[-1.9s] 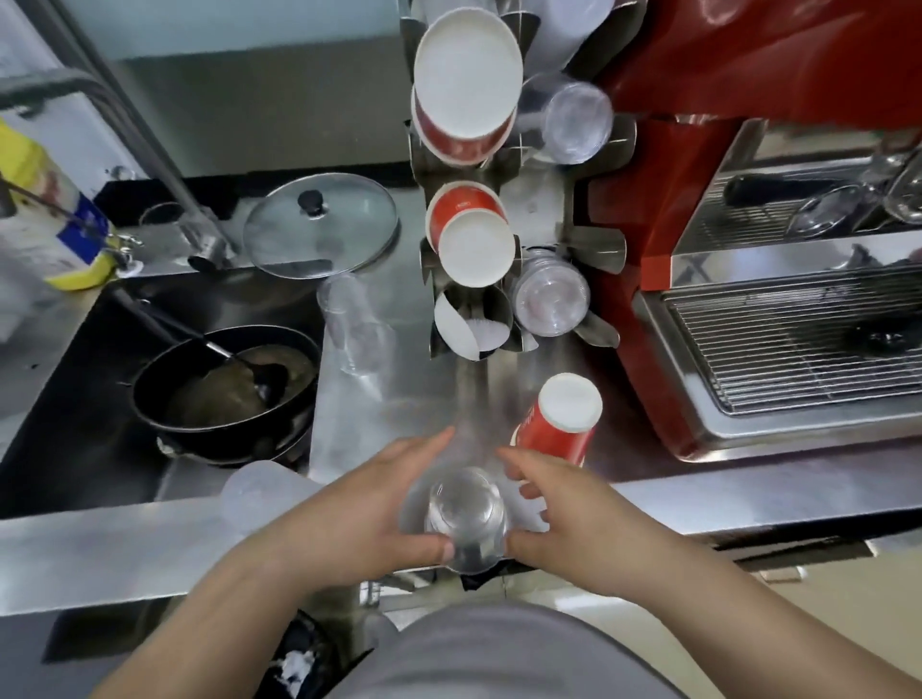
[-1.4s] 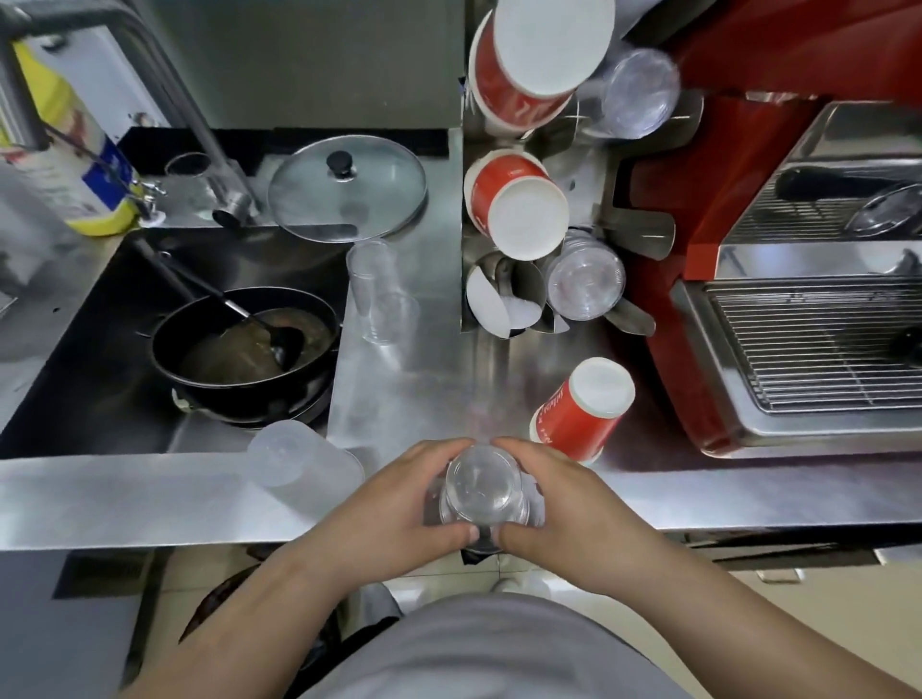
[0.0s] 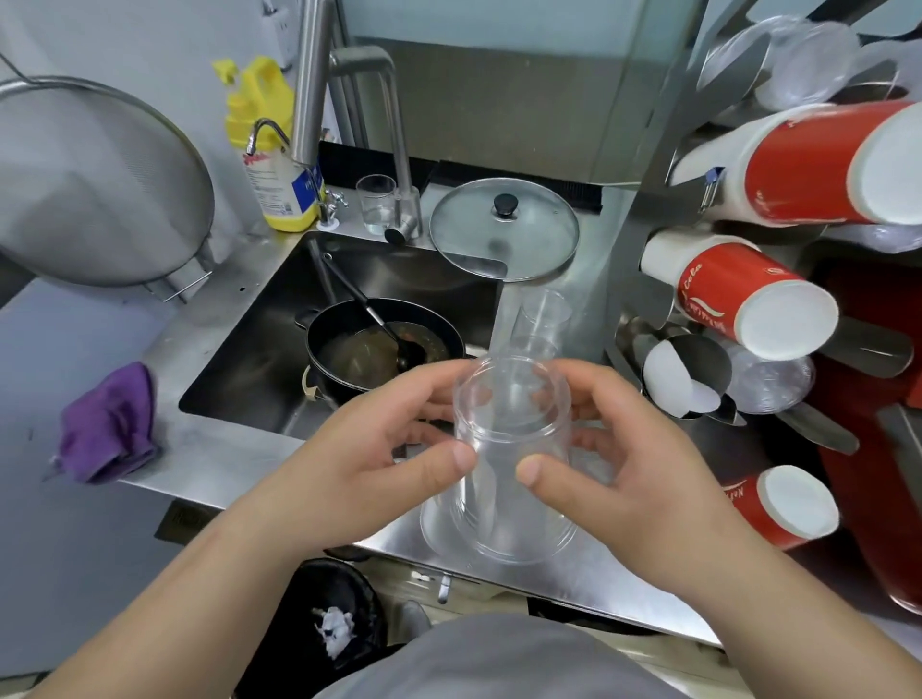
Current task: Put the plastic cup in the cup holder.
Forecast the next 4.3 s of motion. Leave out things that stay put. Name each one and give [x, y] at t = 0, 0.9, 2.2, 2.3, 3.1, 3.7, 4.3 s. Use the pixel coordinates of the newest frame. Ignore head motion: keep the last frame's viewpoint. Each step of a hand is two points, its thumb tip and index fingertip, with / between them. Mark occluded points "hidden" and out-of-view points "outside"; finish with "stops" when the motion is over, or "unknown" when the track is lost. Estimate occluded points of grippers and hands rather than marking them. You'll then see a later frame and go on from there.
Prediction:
clear plastic cup: [513, 458] [544, 237] [529, 329] [528, 334] [530, 337] [535, 356] [554, 321]
clear plastic cup: [537, 327] [537, 327] hidden hidden [525, 347] [524, 359] [543, 316]
left hand: [486, 434]/[495, 364] [515, 230]/[536, 165] [517, 320]/[527, 287] [514, 325]/[525, 291] [506, 348]/[510, 308] [505, 395]/[508, 331] [515, 355]/[525, 274]
right hand: [521, 475]/[519, 377] [543, 239]/[571, 172] [535, 334]/[551, 299] [534, 335]/[550, 302] [533, 335]/[575, 285] [522, 367]/[551, 313] [539, 351]/[580, 273]

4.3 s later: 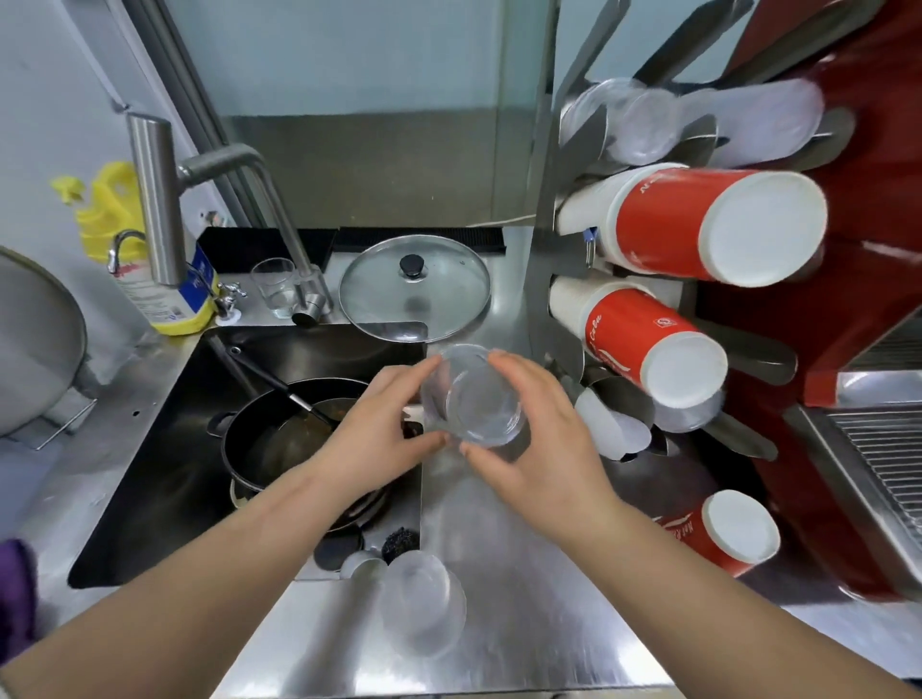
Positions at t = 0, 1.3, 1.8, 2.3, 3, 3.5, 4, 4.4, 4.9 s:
clear plastic cup: [475, 396] outside outside [833, 237] [776, 225] [732, 238] [718, 239] stops
clear plastic cup: [464, 392] hidden outside hidden hidden hidden hidden hidden hidden
left hand: [446, 436]/[437, 350] outside outside [856, 219]/outside [797, 203]/[870, 159] [765, 209]/[814, 191] [776, 201]/[760, 205] [774, 206]/[768, 207] [771, 212]/[757, 213]

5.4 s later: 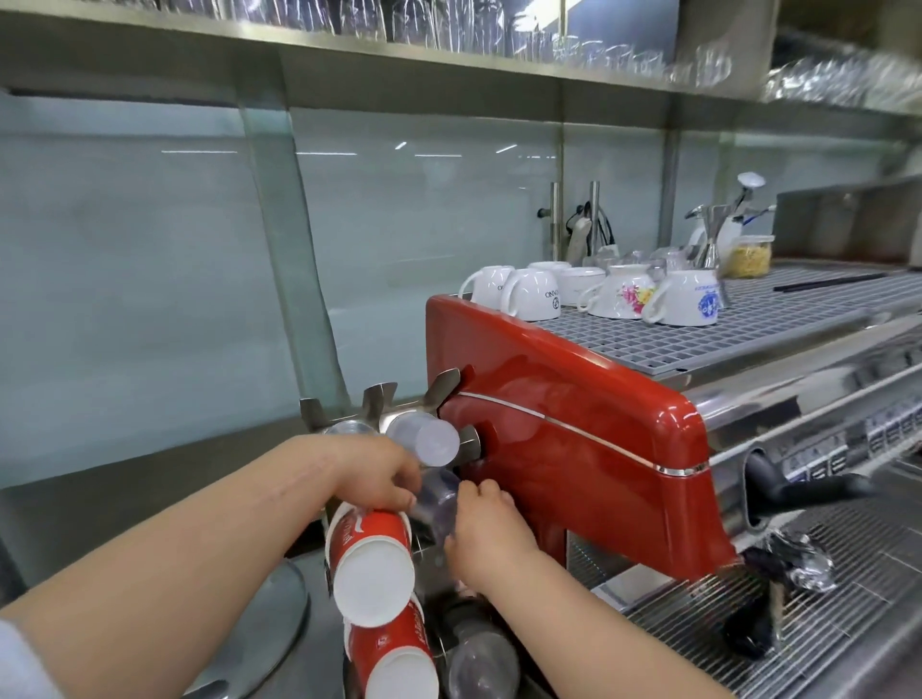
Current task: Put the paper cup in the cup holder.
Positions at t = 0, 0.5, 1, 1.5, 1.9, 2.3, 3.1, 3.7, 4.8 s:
clear plastic cup: [439, 500] [451, 525] stops
left hand: [410, 505]/[414, 503] [364, 496]/[374, 487] outside/[435, 679] outside outside outside outside outside outside/[365, 639]
right hand: [446, 537]/[462, 496] [452, 533]/[461, 523] [473, 662]/[464, 608] outside outside outside outside outside outside/[391, 658]

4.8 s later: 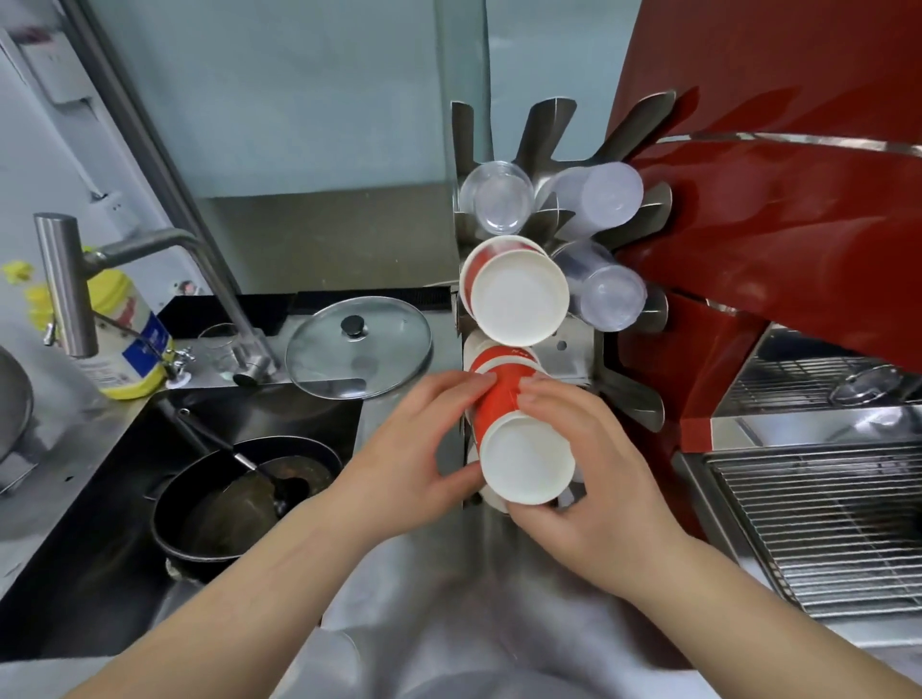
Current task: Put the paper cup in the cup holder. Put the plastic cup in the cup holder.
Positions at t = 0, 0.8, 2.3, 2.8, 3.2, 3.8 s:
red paper cup: [517, 429] [511, 406] [495, 408] stops
frosted plastic cup: [320, 666] [320, 666] [320, 666] [320, 666] [279, 689] [303, 621]
left hand: [491, 463]/[488, 370] [486, 425]/[490, 354] [197, 621]/[264, 540] outside/[270, 603] outside/[296, 632] [300, 696]/[325, 569]
right hand: [504, 475]/[519, 385] [502, 441]/[507, 365] [314, 663]/[300, 564] outside/[212, 601] outside/[231, 616] [251, 659]/[224, 532]

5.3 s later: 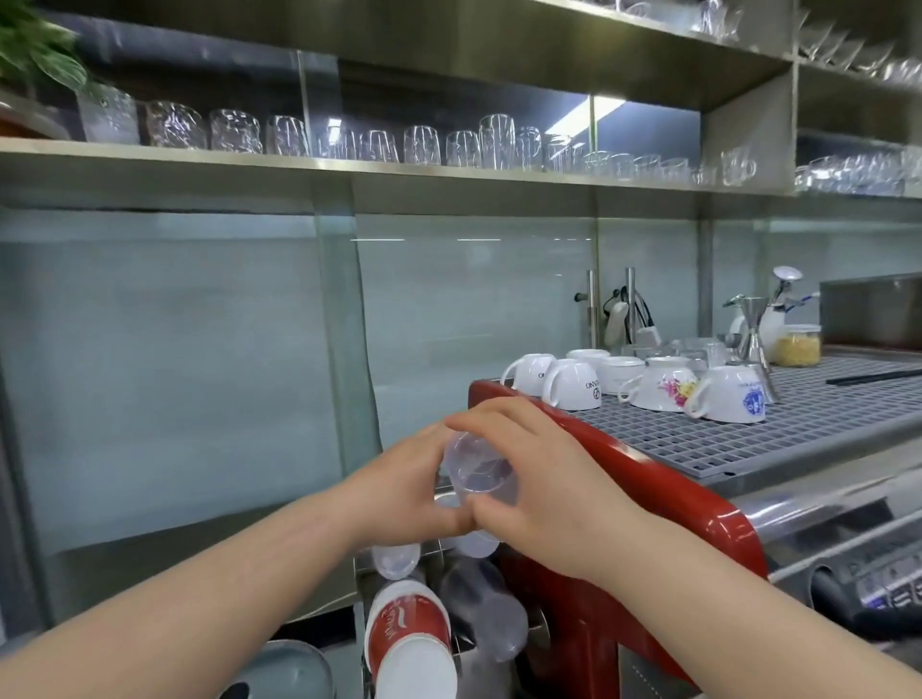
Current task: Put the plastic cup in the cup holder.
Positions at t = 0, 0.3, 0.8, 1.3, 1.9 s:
frosted plastic cup: [478, 467] [480, 490] [478, 515] [481, 514] [472, 525]
left hand: [486, 511]/[502, 444] [474, 526]/[492, 457] [474, 539]/[486, 477] [464, 536]/[481, 477] [448, 524]/[474, 491]
right hand: [477, 496]/[442, 417] [480, 513]/[454, 445] [474, 540]/[469, 489] [474, 541]/[476, 493] [473, 548]/[473, 488]

